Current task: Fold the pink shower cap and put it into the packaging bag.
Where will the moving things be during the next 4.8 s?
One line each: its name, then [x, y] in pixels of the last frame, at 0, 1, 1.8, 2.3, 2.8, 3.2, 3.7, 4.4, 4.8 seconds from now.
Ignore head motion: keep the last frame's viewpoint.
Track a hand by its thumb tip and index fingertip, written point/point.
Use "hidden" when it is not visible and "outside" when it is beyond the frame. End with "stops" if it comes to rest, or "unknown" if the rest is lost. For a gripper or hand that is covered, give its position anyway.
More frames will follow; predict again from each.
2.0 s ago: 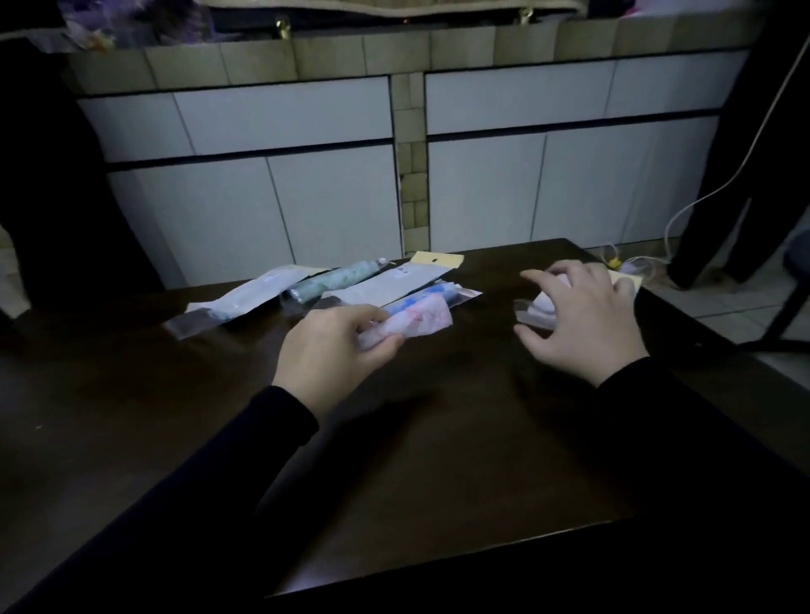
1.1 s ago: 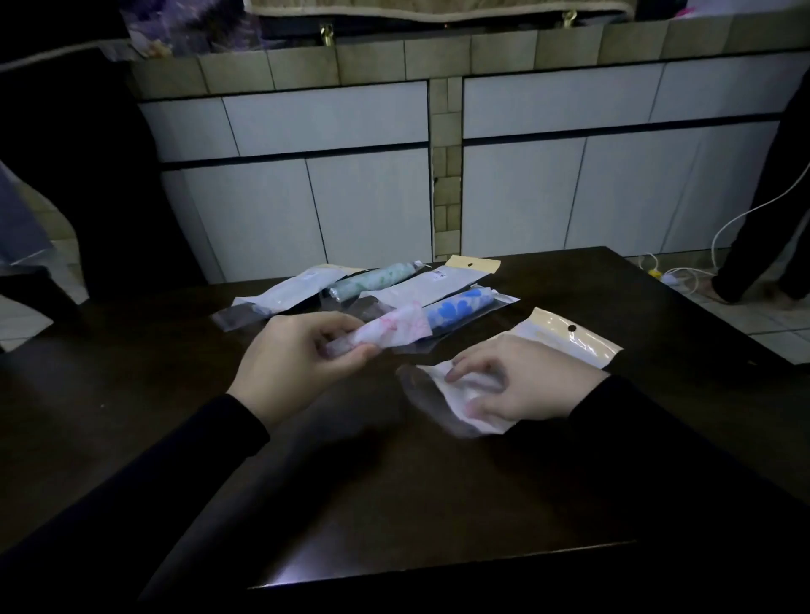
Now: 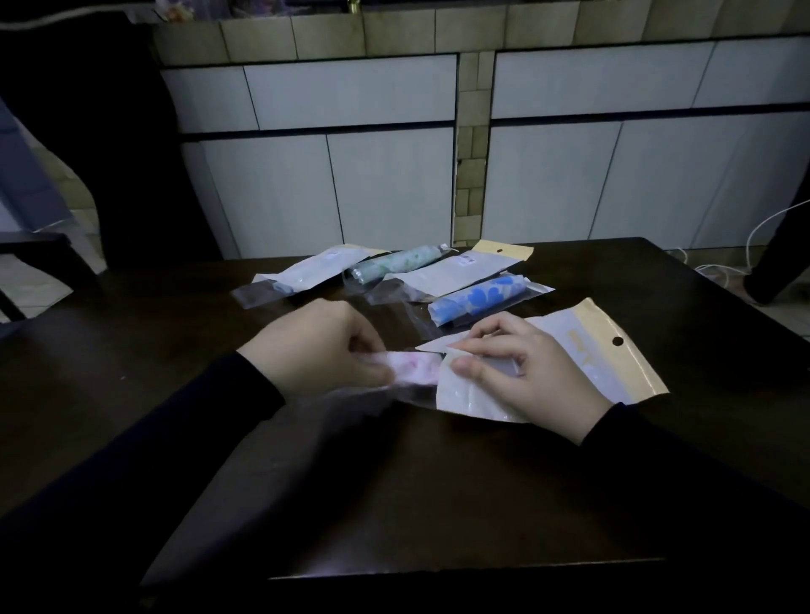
pink shower cap: [408, 370] [404, 388] [407, 383] hidden hidden hidden hidden hidden hidden
yellow-topped packaging bag for pink cap: [544, 367] [539, 387] [533, 383] [530, 376] [518, 342] [514, 341] [516, 350] stops
left hand: [404, 369]/[382, 374] [409, 397]/[396, 380] [410, 382]/[400, 383] [370, 369]/[373, 359] [370, 368]/[373, 359] [369, 367]/[373, 358] [378, 371]/[384, 349] [443, 381]/[457, 372] [454, 345]/[449, 381]
right hand: [454, 359]/[444, 347] [439, 397]/[431, 362] [440, 390]/[447, 347] [444, 381]/[449, 340] [425, 370]/[454, 339] [428, 356]/[456, 341] [499, 373]/[491, 352] [516, 460]/[494, 406] [539, 369]/[548, 409]

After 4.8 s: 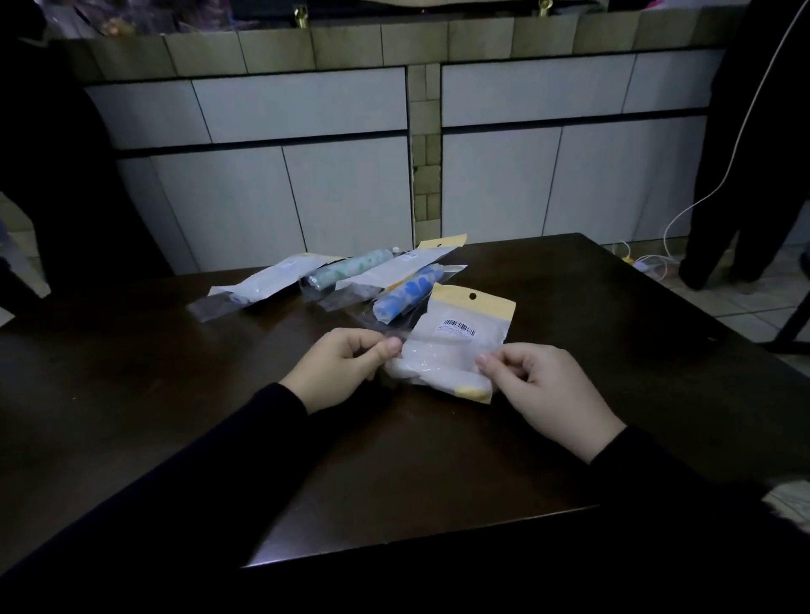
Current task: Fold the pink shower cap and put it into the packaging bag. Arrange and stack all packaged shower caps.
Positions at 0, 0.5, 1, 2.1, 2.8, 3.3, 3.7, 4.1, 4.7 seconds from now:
pink shower cap: hidden hidden hidden [449, 269] [477, 323] [486, 311] [478, 315] [506, 336] [477, 307]
yellow-topped packaging bag for pink cap: [453, 344] [457, 343] [450, 350] [451, 260] [465, 315] [473, 301] [465, 306] [490, 333] [479, 321]
left hand: [400, 340]/[397, 374] [415, 326]/[404, 357] [417, 347]/[399, 361] [450, 300]/[425, 336] [432, 334]/[427, 335] [433, 330]/[432, 321] [427, 325]/[411, 308] [472, 340]/[467, 319] [405, 288]/[406, 286]
right hand: [477, 356]/[487, 392] [456, 374]/[479, 388] [452, 372]/[479, 337] [443, 306]/[418, 323] [491, 317]/[502, 335] [496, 325]/[499, 327] [498, 332]/[510, 312] [528, 331]/[523, 317] [452, 299]/[455, 283]

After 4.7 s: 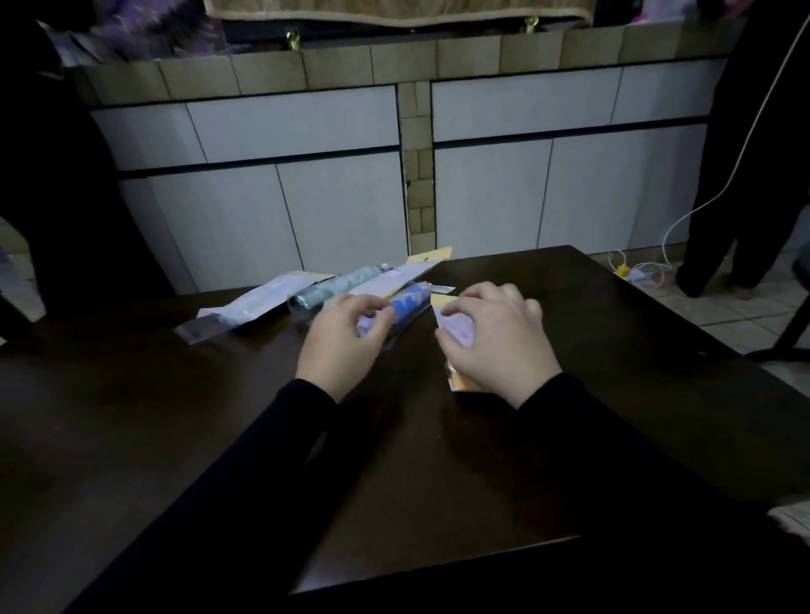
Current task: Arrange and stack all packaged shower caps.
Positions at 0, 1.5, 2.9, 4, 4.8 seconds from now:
pink shower cap: [458, 329] [503, 337] stops
yellow-topped packaging bag for pink cap: [463, 342] [487, 340] stops
purple shower cap in yellow-topped bag: [392, 280] [304, 280] [340, 311] [345, 253] [330, 266]
left hand: [390, 309]/[392, 307] [323, 303]/[322, 278] [346, 318]/[325, 327] [328, 292]/[306, 279] [308, 297]/[322, 294]
right hand: [437, 320]/[441, 302] [360, 301]/[357, 282] [374, 312]/[399, 329] [364, 283]/[386, 302] [366, 284]/[373, 279]

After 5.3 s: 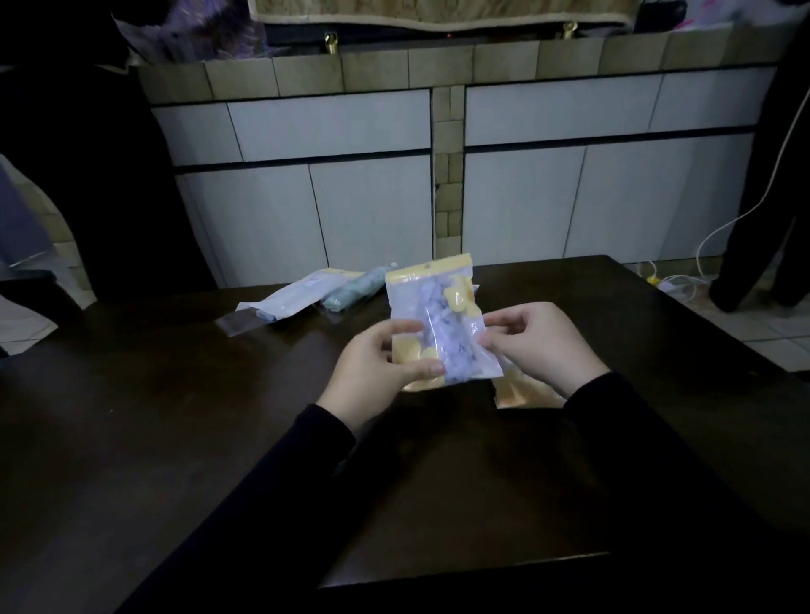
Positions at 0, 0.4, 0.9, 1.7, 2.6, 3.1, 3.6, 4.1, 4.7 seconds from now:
purple shower cap in yellow-topped bag: [440, 323] [489, 345] [491, 355] [498, 352] stops
blue shower cap in yellow-topped bag: [294, 296] [294, 296] [294, 296] [288, 294] [281, 314] [282, 311] [291, 327] [271, 288] [260, 267]
left hand: [448, 367]/[427, 325] [496, 382]/[465, 348] [467, 372]/[458, 349] [258, 339]/[238, 291] [242, 309]/[249, 317] [246, 307]/[248, 322] [266, 339]/[253, 359] [252, 294]/[273, 305] [268, 316]/[261, 303]
right hand: [474, 336]/[471, 326] [536, 348]/[528, 338] [517, 322]/[513, 304] [280, 320]/[278, 286] [290, 307]/[305, 329] [302, 293]/[311, 318] [307, 336]/[333, 318] [266, 292]/[285, 315] [293, 307]/[286, 301]

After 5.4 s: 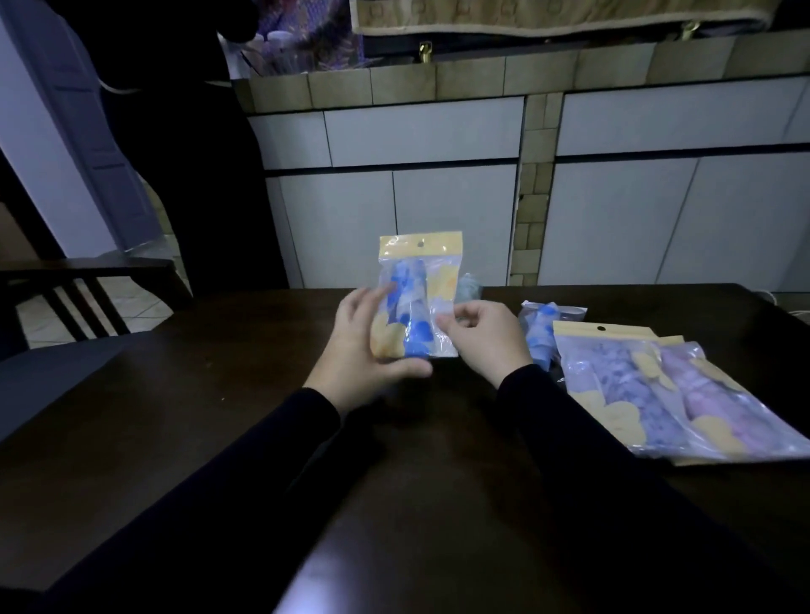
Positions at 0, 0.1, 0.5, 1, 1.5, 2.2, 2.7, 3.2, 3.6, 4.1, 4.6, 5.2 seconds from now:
purple shower cap in yellow-topped bag: [626, 389] [626, 389] [626, 389] [693, 408] [719, 415] [690, 364] stops
blue shower cap in yellow-topped bag: [418, 295] [419, 309] [451, 326] [566, 377] [612, 398] [591, 420] stops
blue shower cap in clear bag: [542, 334] [542, 334] [542, 334] [542, 334] [542, 334] [542, 334] [533, 311] [511, 270] [501, 286] [499, 269] [516, 290] [503, 314]
left hand: [432, 362]/[395, 288] [418, 373]/[409, 312] [432, 363]/[431, 324] [589, 433]/[563, 369] [654, 492]/[617, 410] [522, 333]/[516, 341] [523, 317]/[516, 331] [505, 269]/[486, 258] [490, 272]/[482, 270] [501, 281]/[488, 259] [499, 346]/[494, 288] [476, 312]/[477, 307]
right hand: [435, 313]/[439, 315] [439, 318]/[446, 316] [515, 345]/[516, 331] [665, 422]/[657, 375] [677, 428]/[661, 382] [583, 308]/[583, 305] [548, 314]/[550, 318] [532, 256]/[530, 248] [516, 264]/[515, 259] [506, 269]/[500, 269] [528, 265]/[516, 280] [549, 263]/[524, 296]

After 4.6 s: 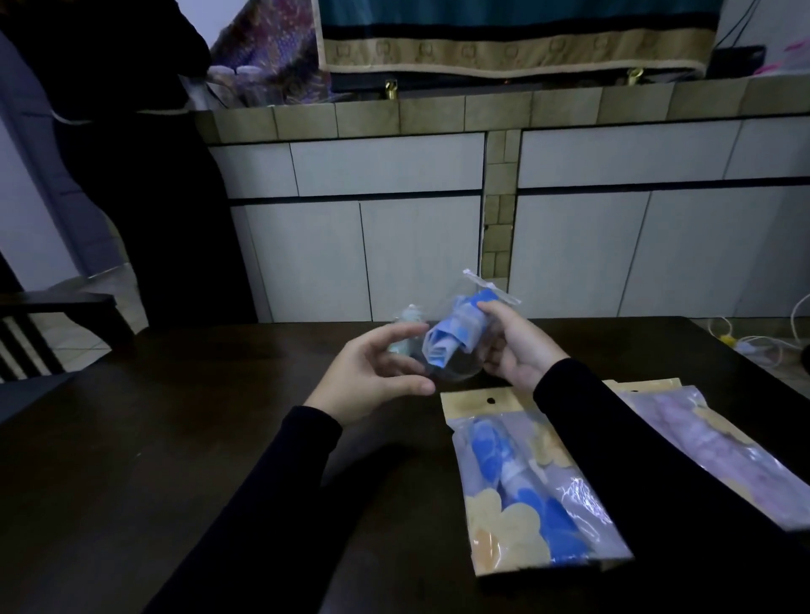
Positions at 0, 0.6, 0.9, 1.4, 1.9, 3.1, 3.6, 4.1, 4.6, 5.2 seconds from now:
blue shower cap in yellow-topped bag: [525, 481] [525, 481] [525, 481] [525, 481] [525, 481] [525, 481] [521, 483] [502, 457] [509, 454] [502, 464]
blue shower cap in clear bag: [461, 329] [440, 358] [446, 358] [439, 368] [440, 368] [441, 343] [412, 350] [437, 411] [437, 445] [424, 448]
left hand: [432, 394]/[429, 331] [412, 356]/[413, 351] [418, 358]/[420, 353] [417, 360]/[414, 362] [415, 354]/[412, 364] [428, 355]/[432, 354] [401, 381]/[396, 364] [472, 465]/[440, 421] [472, 479]/[450, 419] [355, 382]/[353, 352]
right hand: [469, 305]/[461, 318] [483, 305]/[464, 337] [446, 384]/[441, 335] [453, 367]/[444, 354] [453, 355]/[451, 355] [461, 362]/[461, 366] [459, 428]/[466, 407] [468, 426]/[479, 391] [472, 425]/[481, 391] [403, 364]/[398, 346]

